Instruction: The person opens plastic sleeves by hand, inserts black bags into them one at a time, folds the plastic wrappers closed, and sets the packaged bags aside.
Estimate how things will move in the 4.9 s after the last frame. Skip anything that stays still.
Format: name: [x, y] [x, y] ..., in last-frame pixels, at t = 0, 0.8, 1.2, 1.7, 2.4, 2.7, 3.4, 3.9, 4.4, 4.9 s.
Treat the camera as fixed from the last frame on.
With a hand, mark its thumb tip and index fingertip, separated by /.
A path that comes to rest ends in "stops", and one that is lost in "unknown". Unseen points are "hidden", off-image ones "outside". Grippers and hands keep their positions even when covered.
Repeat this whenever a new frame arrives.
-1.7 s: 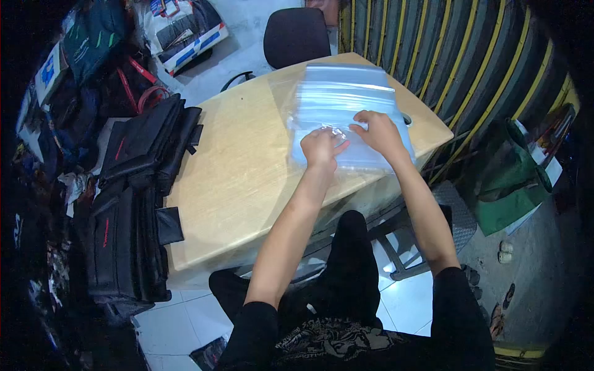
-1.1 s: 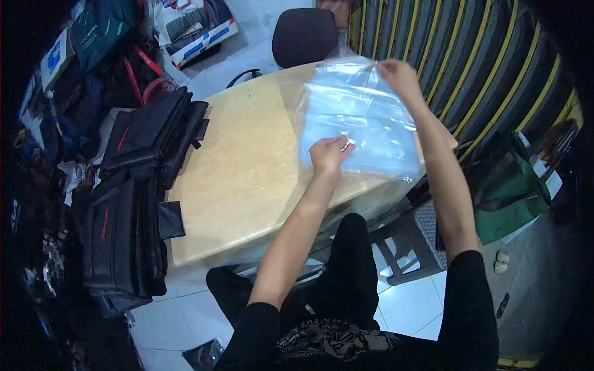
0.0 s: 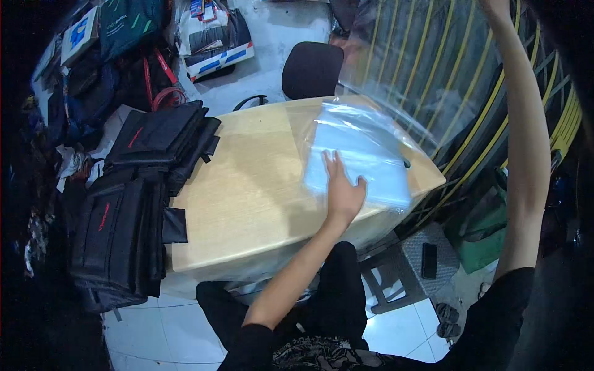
clear plastic sleeve: [422, 65] [444, 95] [346, 121] [251, 165] [277, 173] [261, 188] [293, 190] [300, 171] [301, 166] [292, 170]
left hand: [357, 176]/[331, 151] [407, 148]/[412, 130] [286, 203]/[292, 202] [235, 197]/[240, 200] [256, 199]/[258, 202] [230, 186]/[218, 177] [289, 187]/[288, 176] [329, 213]/[336, 192] [342, 226]/[354, 207] [337, 223]/[347, 205]
right hand: outside [484, 0]/outside outside/[413, 9] [228, 114]/[233, 103] [294, 114]/[298, 107] [278, 180]/[272, 149] [299, 213]/[297, 201] [296, 122]/[302, 130] [307, 96]/[301, 98] [271, 115]/[278, 124]

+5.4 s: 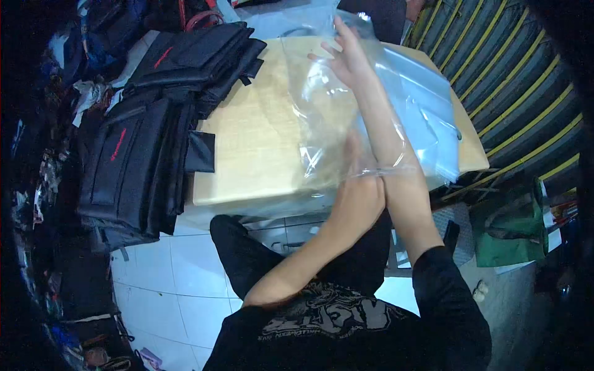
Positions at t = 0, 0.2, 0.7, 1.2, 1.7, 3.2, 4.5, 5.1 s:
clear plastic sleeve: [347, 100] [354, 102] [346, 95] [340, 102] [333, 114] [326, 113] [315, 112] [297, 108]
left hand: [378, 177]/[370, 147] [369, 114]/[345, 85] [342, 81]/[323, 63] [307, 28]/[268, 20] [327, 71]/[293, 45] [303, 55]/[256, 37] [354, 194]/[342, 157] [224, 190]/[224, 175]
right hand: [335, 21]/[347, 27] [342, 20]/[344, 29] [374, 15]/[358, 14] [366, 61]/[384, 47] [344, 47]/[378, 28] [331, 71]/[358, 48] [302, 52]/[326, 43] [313, 180]/[309, 153]

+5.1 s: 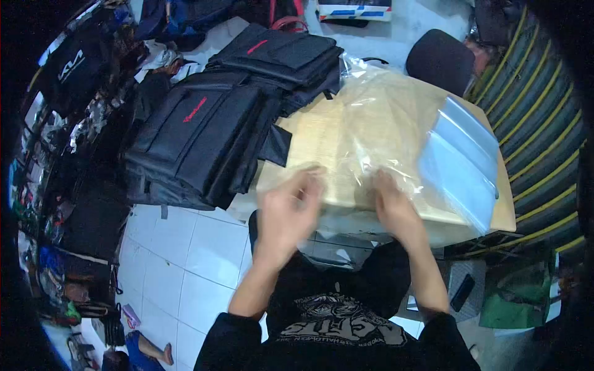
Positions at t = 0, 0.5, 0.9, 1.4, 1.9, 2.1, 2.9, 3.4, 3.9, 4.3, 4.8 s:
black ViewSonic bag: [193, 125] [191, 128] [209, 174] [224, 191] [220, 188] [222, 185] [279, 221] [289, 223] [351, 193] [442, 262] [442, 272]
left hand: [313, 183]/[316, 170] [205, 160]/[201, 149] [155, 234]/[142, 226] [173, 224]/[175, 216] [184, 236]/[178, 217] [192, 253]/[183, 226] [227, 272]/[214, 240] [231, 260]/[215, 248] [334, 303]/[318, 267] [404, 337]/[425, 278] [369, 202]/[374, 179]
right hand: [375, 200]/[378, 176] [248, 146]/[249, 144] [263, 151]/[259, 142] [304, 192]/[327, 163] [236, 194]/[236, 166] [263, 231]/[253, 196] [349, 250]/[344, 214] [343, 273]/[341, 242] [345, 270]/[363, 239] [389, 327]/[422, 272] [423, 303]/[449, 278]

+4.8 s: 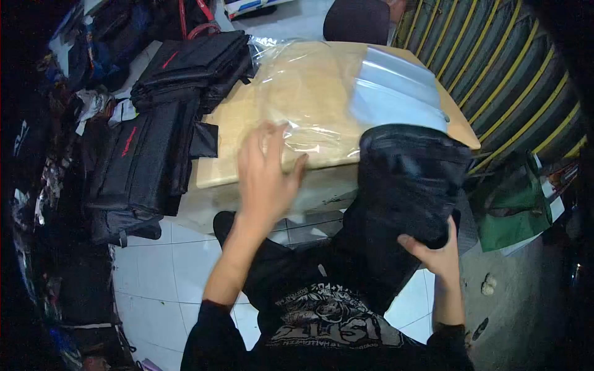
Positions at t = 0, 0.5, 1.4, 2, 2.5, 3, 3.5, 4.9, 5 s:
clear plastic sleeve: [304, 97] [306, 84] [296, 85] [305, 85] [295, 83] [289, 82] [305, 91] [317, 72] [316, 70]
black ViewSonic bag: [408, 199] [346, 188] [367, 190] [345, 182] [333, 187] [325, 171] [337, 170] [329, 121] [329, 120]
left hand: [294, 150]/[285, 122] [287, 121]/[290, 114] [314, 142]/[306, 137] [298, 137]/[299, 125] [341, 127]/[353, 105] [352, 132]/[362, 116] [363, 140]/[375, 129] [395, 69]/[390, 68] [399, 71]/[394, 69]
right hand: [401, 238]/[420, 202] [360, 220]/[374, 163] [329, 145]/[364, 117] [347, 116]/[363, 102] [351, 118]/[365, 107] [371, 135]/[361, 143] [419, 181]/[389, 164] [349, 159]/[352, 144] [353, 158]/[357, 145]

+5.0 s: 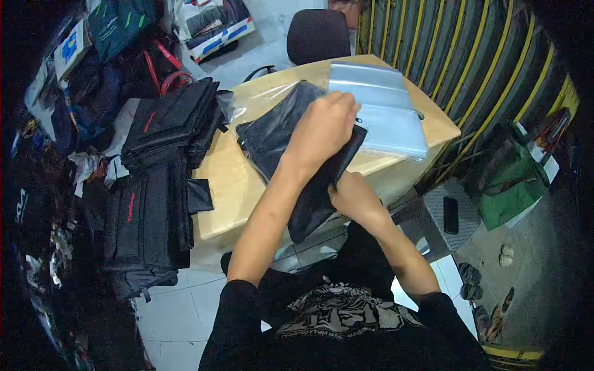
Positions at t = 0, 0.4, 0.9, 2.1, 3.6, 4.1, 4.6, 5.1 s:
clear plastic sleeve: [277, 121] [279, 135] [281, 144] [296, 149] [289, 158] [292, 160] [289, 168] [292, 170]
black ViewSonic bag: [301, 160] [311, 164] [312, 172] [290, 146] [288, 139] [289, 143] [287, 150] [289, 152]
left hand: [351, 102]/[346, 101] [333, 117]/[332, 110] [339, 116]/[336, 111] [373, 179]/[376, 173] [254, 241]/[257, 213] [264, 237]/[256, 233] [252, 257]/[246, 247] [249, 249]/[246, 245]
right hand: [329, 190]/[332, 176] [348, 185]/[346, 166] [356, 151]/[360, 147] [341, 140]/[326, 140] [297, 158]/[292, 164] [303, 173]/[295, 181] [360, 225]/[356, 217] [370, 219]/[370, 217]

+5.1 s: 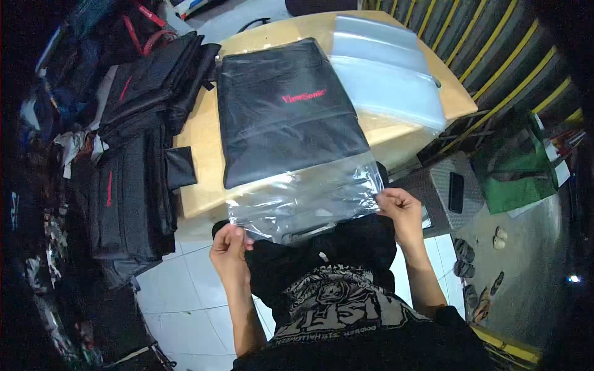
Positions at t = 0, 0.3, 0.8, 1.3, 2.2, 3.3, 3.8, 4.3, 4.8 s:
clear plastic sleeve: [290, 134] [297, 139] [297, 139] [298, 135] [297, 140] [300, 141] [299, 155] [348, 328] outside
black ViewSonic bag: [286, 113] [293, 116] [295, 118] [296, 114] [293, 121] [296, 121] [298, 132] [348, 324] [206, 370]
left hand: [239, 231]/[235, 225] [244, 236]/[246, 230] [232, 203]/[240, 201] [240, 192]/[246, 196] [253, 228]/[251, 209] [236, 199]/[242, 200] [257, 203]/[253, 202] outside outside
right hand: [381, 197]/[380, 194] [389, 197]/[386, 197] [386, 160]/[381, 157] [377, 151]/[371, 155] [386, 185]/[382, 185] [374, 141]/[370, 145] [369, 174]/[368, 178] [464, 328]/[451, 309] [230, 347]/[240, 348]

